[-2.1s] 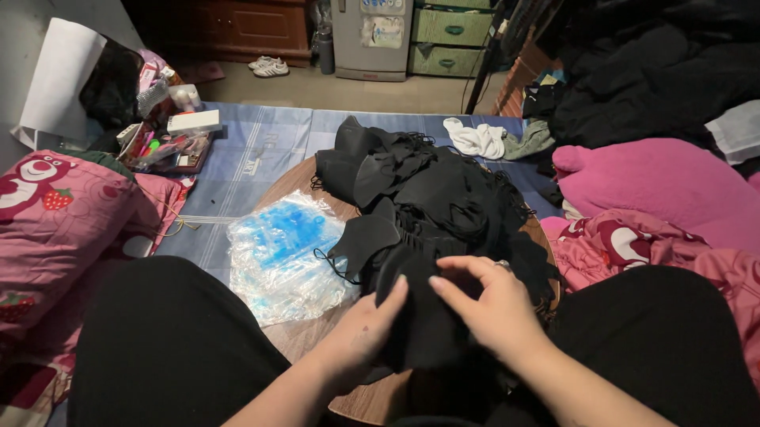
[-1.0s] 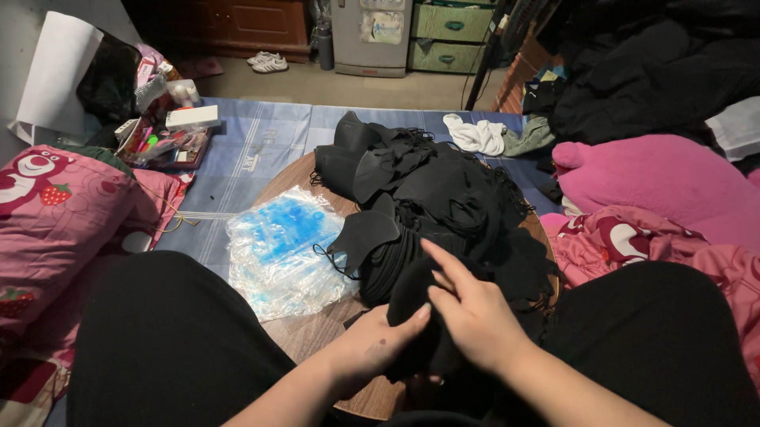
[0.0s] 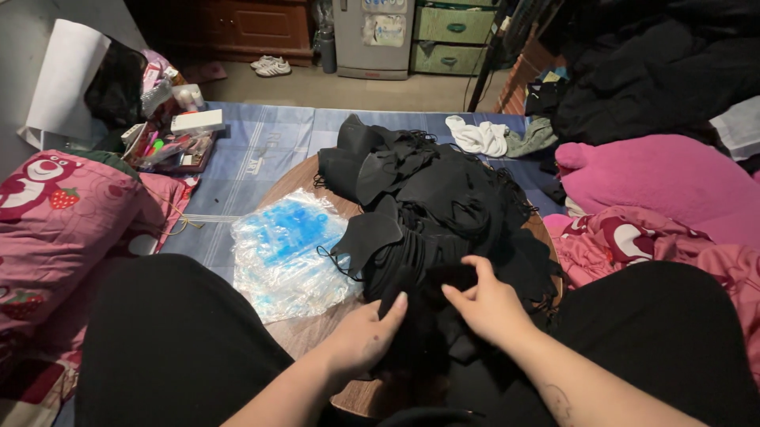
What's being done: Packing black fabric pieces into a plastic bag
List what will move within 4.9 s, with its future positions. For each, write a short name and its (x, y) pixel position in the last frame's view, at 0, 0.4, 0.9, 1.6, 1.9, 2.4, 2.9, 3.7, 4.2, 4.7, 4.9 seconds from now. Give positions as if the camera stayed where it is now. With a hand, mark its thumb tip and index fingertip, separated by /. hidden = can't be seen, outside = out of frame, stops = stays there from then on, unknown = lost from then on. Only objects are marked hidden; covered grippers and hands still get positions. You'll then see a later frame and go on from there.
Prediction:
stack of black fabric pieces: (410, 320) (397, 308) (389, 294) (386, 289) (382, 283) (410, 320) (414, 308) (419, 307) (420, 310) (420, 316) (399, 292)
black fabric piece: (454, 285) (477, 272) (512, 269) (495, 243) (460, 274) (422, 329) (416, 310) hidden hidden hidden hidden
left hand: (401, 297)/(406, 329) (385, 280)/(396, 311) (373, 266)/(392, 297) (371, 258)/(406, 302) (357, 251)/(404, 281) (389, 272)/(422, 317) (374, 258)/(442, 301) (424, 299)/(436, 323) (422, 299)/(431, 327) (412, 298)/(419, 332) (386, 269)/(401, 301)
right hand: (449, 294)/(471, 262) (488, 261)/(512, 236) (538, 249)/(497, 228) (512, 248)/(521, 216) (481, 255)/(467, 237) (432, 303)/(418, 292) (428, 293)/(430, 290) (433, 288)/(435, 271) (436, 289)/(429, 263) (430, 298)/(426, 255) (444, 304)/(436, 282)

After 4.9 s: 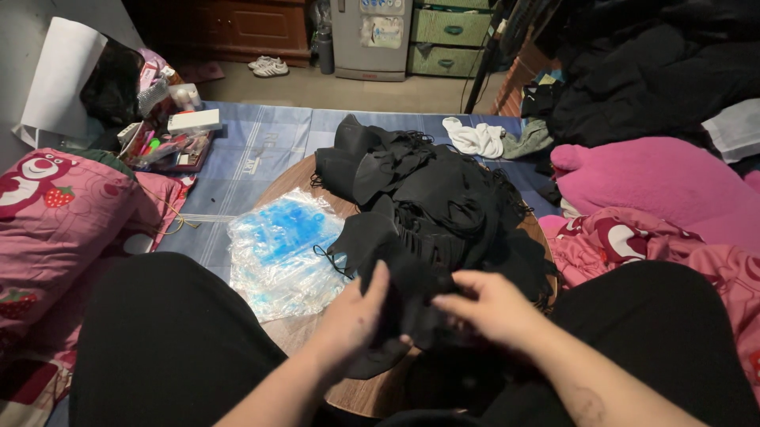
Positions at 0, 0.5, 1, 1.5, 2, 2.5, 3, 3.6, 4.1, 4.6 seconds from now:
stack of black fabric pieces: (398, 291) (350, 247) (356, 248) (353, 247) (338, 245) (397, 286) (412, 290) (419, 295) stops
black fabric piece: (374, 358) (374, 358) (365, 347) (369, 337) (470, 247) (433, 291) (433, 286) (425, 297) hidden hidden
left hand: (385, 267)/(399, 299) (322, 234)/(359, 257) (333, 237)/(363, 259) (328, 235)/(359, 254) (311, 227)/(351, 247) (384, 266)/(410, 296) (396, 270)/(418, 309) (394, 265)/(431, 304) (393, 262)/(439, 303) (414, 286)/(433, 312)
right hand: (442, 303)/(434, 281) (441, 345)/(436, 316) (412, 385)/(398, 385) (406, 386)/(388, 359) (485, 251)/(503, 236) (414, 295)/(412, 271) (437, 281)/(447, 259) (434, 282)/(428, 252) (429, 285)/(426, 268) (430, 282)/(426, 263)

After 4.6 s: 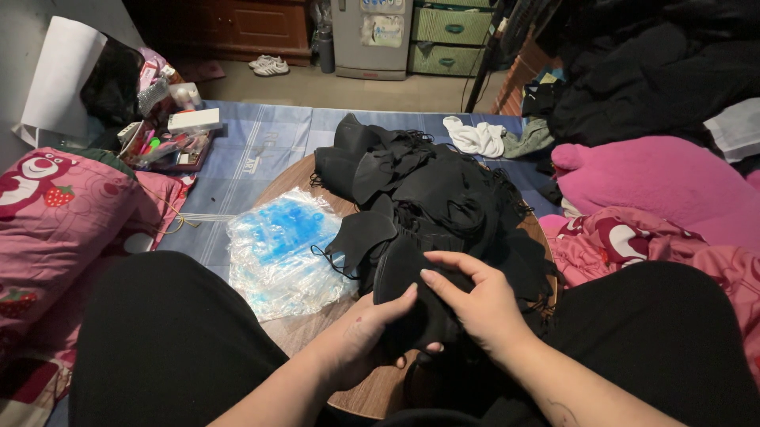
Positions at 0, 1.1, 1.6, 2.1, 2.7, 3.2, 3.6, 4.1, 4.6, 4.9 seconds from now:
stack of black fabric pieces: (416, 299) (424, 284) (425, 295) (424, 302) (423, 302) (425, 304) (427, 307) (424, 311) (420, 316) (418, 319)
pile of clear plastic bags with blue print: (287, 253) (287, 253) (290, 236) (286, 242) (284, 243) (290, 242) (290, 242) (287, 245) stops
black fabric piece: (362, 234) (362, 234) (362, 234) (362, 234) (362, 234) (380, 222) (416, 228) (411, 233) stops
left hand: (413, 286)/(431, 313) (296, 249)/(308, 254) (291, 258)/(284, 248) (316, 282)/(310, 266) (318, 269)/(303, 267) (349, 218)/(359, 229) (383, 269)/(398, 226) (323, 283)/(311, 276) (311, 264)/(305, 275) (308, 266)/(301, 273)
right hand: (429, 282)/(425, 263) (454, 266)/(443, 261) (453, 275)/(444, 271) (450, 277)/(441, 275) (449, 278)/(440, 276) (447, 280)/(442, 277) (447, 282)/(436, 280) (441, 286)/(433, 286) (436, 290)/(428, 289) (433, 290)/(426, 291)

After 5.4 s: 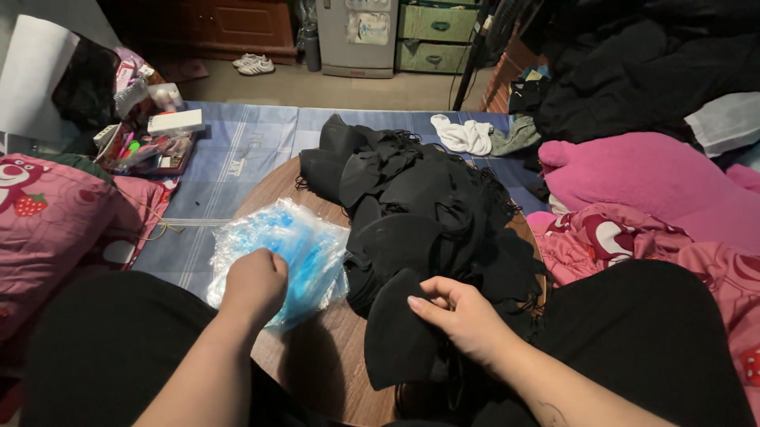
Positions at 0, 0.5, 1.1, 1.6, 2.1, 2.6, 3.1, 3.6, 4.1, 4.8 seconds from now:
stack of black fabric pieces: (403, 332) (401, 342) (323, 379) (327, 372) (330, 365) (392, 278) (422, 312) (431, 283) (444, 288) (425, 337)
clear plastic bag: (291, 261) (291, 261) (293, 259) (294, 262) (282, 239) (325, 229) (376, 242) (395, 236) (430, 214) (385, 274)
left hand: (276, 260)/(274, 277) (301, 278)/(292, 282) (295, 246)/(288, 284) (310, 261)/(296, 288) (268, 224)/(273, 256) (306, 226)/(328, 226) (338, 240)/(387, 245) (361, 269)/(368, 277) (322, 241)/(346, 260) (350, 251)/(373, 292)
right hand: (415, 305)/(411, 304) (412, 314)/(410, 310) (336, 366)/(324, 349) (335, 356)/(333, 340) (345, 350)/(346, 338) (426, 256)/(403, 259) (443, 275)/(412, 270) (460, 255)/(443, 256) (466, 268)/(458, 239) (425, 332)/(393, 310)

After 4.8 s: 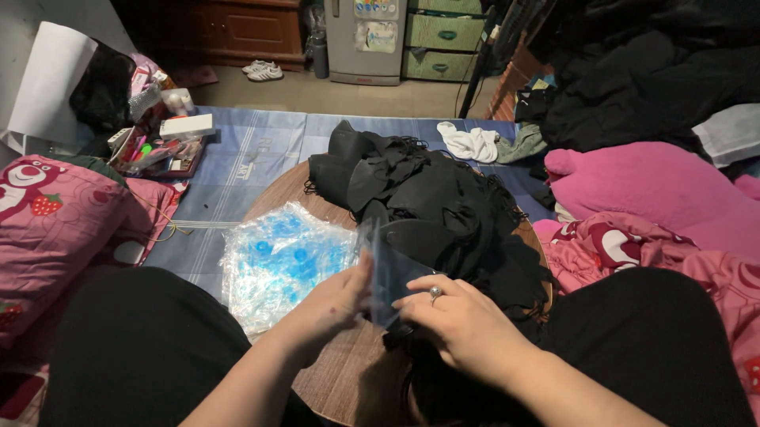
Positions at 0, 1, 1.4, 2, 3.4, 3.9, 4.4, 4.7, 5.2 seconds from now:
stack of black fabric pieces: (433, 338) (435, 319) (441, 310) (433, 307) (435, 311) (438, 329) (433, 332) (440, 322) (453, 289)
clear plastic bag: (394, 275) (399, 256) (406, 255) (407, 263) (400, 266) (410, 274) (405, 268) (410, 264) (388, 226)
left hand: (362, 251)/(382, 293) (391, 279)/(407, 265) (368, 271)/(369, 274) (368, 281)/(361, 246) (317, 254)/(333, 252) (350, 255)/(343, 270) (333, 253)/(340, 274) (355, 261)/(366, 280) (339, 245)/(362, 238)
right hand: (433, 333)/(402, 311) (461, 288)/(441, 290) (468, 279)/(455, 286) (464, 279)/(442, 282) (458, 283)/(439, 279) (453, 297)/(444, 294) (448, 302)/(443, 293) (459, 293)/(450, 287) (473, 277)/(478, 263)

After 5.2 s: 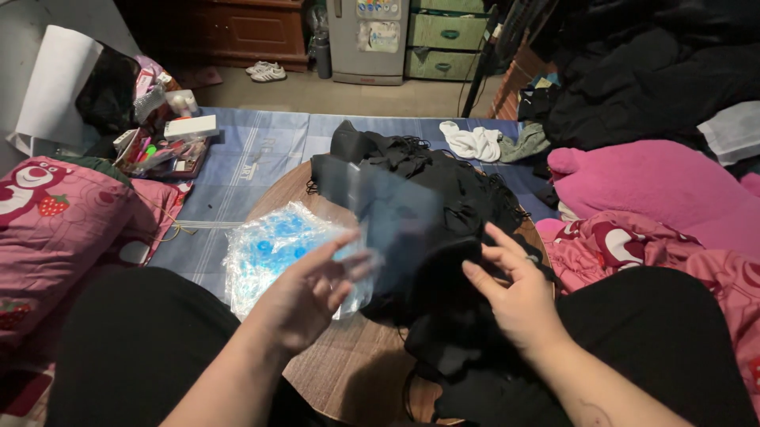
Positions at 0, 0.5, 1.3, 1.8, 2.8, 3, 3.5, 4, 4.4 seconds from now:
stack of black fabric pieces: (449, 287) (437, 316) (412, 326) (409, 328) (412, 348) (410, 347) (429, 313) (432, 301) (432, 300)
clear plastic bag: (382, 225) (355, 222) (399, 240) (401, 249) (407, 250) (405, 251) (402, 246) (400, 239) (410, 254)
left hand: (333, 245)/(356, 237) (353, 255)/(361, 231) (390, 287)/(397, 279) (391, 289)/(395, 294) (391, 288)/(397, 283) (389, 284)/(395, 278) (403, 303)/(409, 286) (406, 294)/(411, 275) (413, 285)/(421, 272)
right hand: (468, 275)/(473, 261) (444, 310)/(426, 289) (421, 327)/(410, 313) (418, 330)/(406, 313) (416, 325)/(411, 316) (419, 315)/(409, 308) (446, 285)/(432, 288) (447, 281)/(432, 270) (441, 277)/(428, 272)

